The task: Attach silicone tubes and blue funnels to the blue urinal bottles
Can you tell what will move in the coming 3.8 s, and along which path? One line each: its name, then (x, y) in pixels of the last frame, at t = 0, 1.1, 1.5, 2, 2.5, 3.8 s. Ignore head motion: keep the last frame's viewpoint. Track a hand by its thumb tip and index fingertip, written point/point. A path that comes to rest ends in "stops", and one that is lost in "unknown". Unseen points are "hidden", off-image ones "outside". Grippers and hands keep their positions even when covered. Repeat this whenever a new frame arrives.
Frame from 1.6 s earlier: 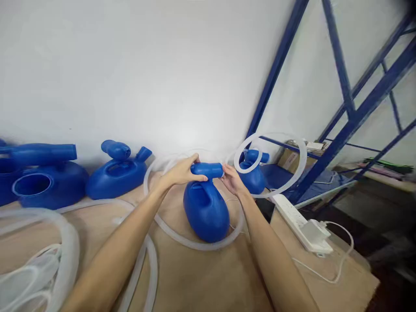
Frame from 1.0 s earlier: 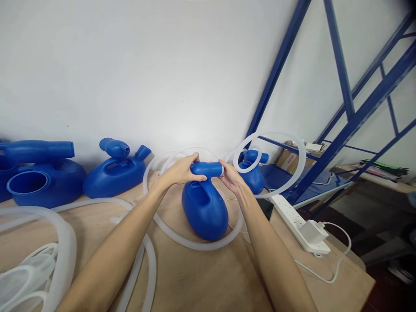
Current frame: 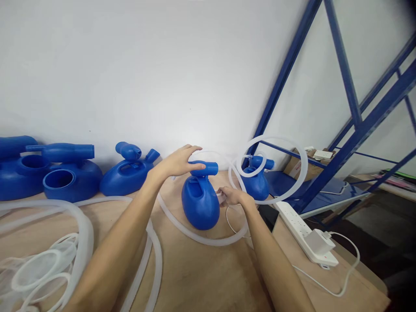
blue urinal bottle with funnel: (200, 199) (199, 201) (200, 200) (211, 202) stops
left hand: (206, 165)/(202, 148) (155, 189)/(163, 174) (198, 184)/(198, 179) (198, 175)/(200, 165) (199, 174)/(202, 170) (193, 169)/(200, 165)
right hand: (223, 209)/(217, 195) (189, 186)/(191, 167) (201, 179)/(203, 165) (211, 185)/(213, 172) stops

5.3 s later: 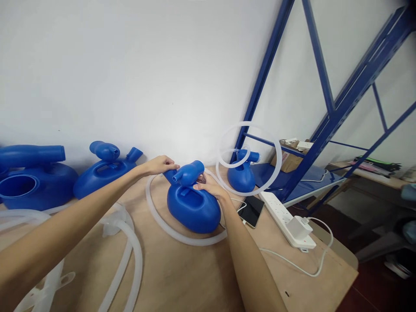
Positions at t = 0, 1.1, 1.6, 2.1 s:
blue urinal bottle with funnel: (194, 204) (186, 200) (177, 203) (157, 184)
right hand: (193, 188)/(191, 172) (182, 181)/(185, 170) (171, 180)/(177, 171) (204, 171)/(206, 170)

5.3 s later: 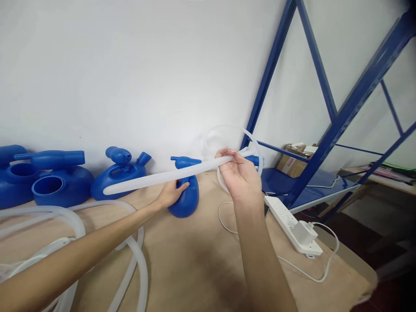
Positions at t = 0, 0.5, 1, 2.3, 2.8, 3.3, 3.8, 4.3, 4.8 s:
blue urinal bottle with funnel: (184, 192) (182, 192) (182, 192) (182, 192) (182, 192) (182, 192) (178, 184) (163, 179) (164, 180)
blue urinal bottle with funnel: (252, 168) (252, 168) (252, 168) (252, 168) (252, 168) (217, 185) (215, 186) (200, 191) (192, 200)
translucent white corrugated tube: hidden (184, 171) (202, 215) hidden hidden (106, 249) stops
translucent white corrugated tube: (257, 149) (257, 149) (257, 149) (257, 149) (252, 154) (206, 203) (215, 219) (200, 227) (185, 239)
left hand: (189, 181)/(187, 174) (129, 176)/(138, 173) (150, 165)/(151, 162) unknown

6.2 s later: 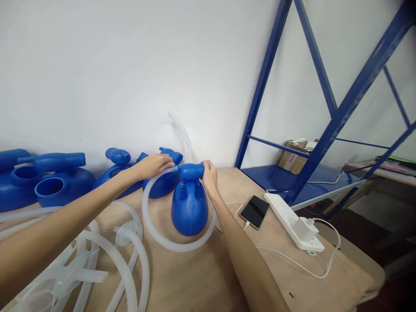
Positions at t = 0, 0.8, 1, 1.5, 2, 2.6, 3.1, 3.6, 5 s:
translucent white corrugated tube: (179, 248) (170, 257) (167, 262) (171, 226) (155, 243) (174, 263) (175, 260) (176, 266) (176, 266)
left hand: (174, 164)/(171, 169) (193, 177)/(184, 172) (194, 175)/(186, 172) (193, 169)/(179, 179) (187, 170)/(184, 170) (193, 182)/(182, 165) (195, 180)/(182, 171) stops

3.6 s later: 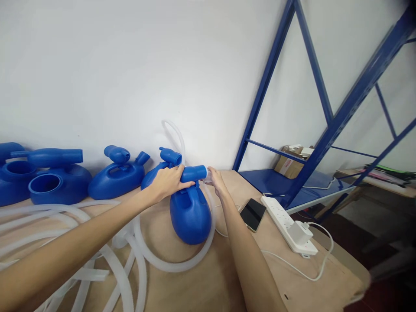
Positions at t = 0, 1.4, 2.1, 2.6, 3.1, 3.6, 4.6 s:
translucent white corrugated tube: (174, 268) (173, 268) (171, 274) (187, 255) stops
clear plastic cap with ring strap: hidden (202, 185) (199, 191) (169, 197) (181, 183) (179, 173) (176, 180)
left hand: (194, 182)/(181, 172) (194, 182)/(181, 172) (184, 177)/(174, 163) (177, 176)/(169, 181) (188, 176)/(188, 179) (194, 160)/(185, 166) (196, 180)/(192, 170)

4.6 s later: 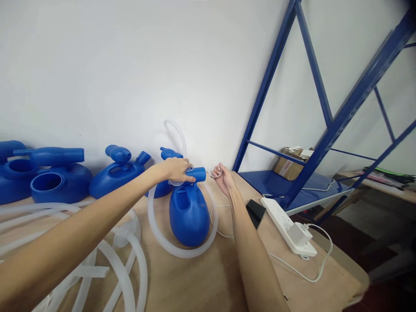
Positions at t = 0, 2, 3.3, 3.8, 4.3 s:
blue urinal bottle with funnel: (189, 212) (179, 230) (174, 201) stops
translucent white corrugated tube: (185, 254) hidden (182, 272) hidden hidden
clear plastic cap with ring strap: (177, 180) (162, 218) (154, 199) stops
left hand: (197, 181)/(192, 171) (188, 200)/(195, 206) (169, 187)/(176, 181) stops

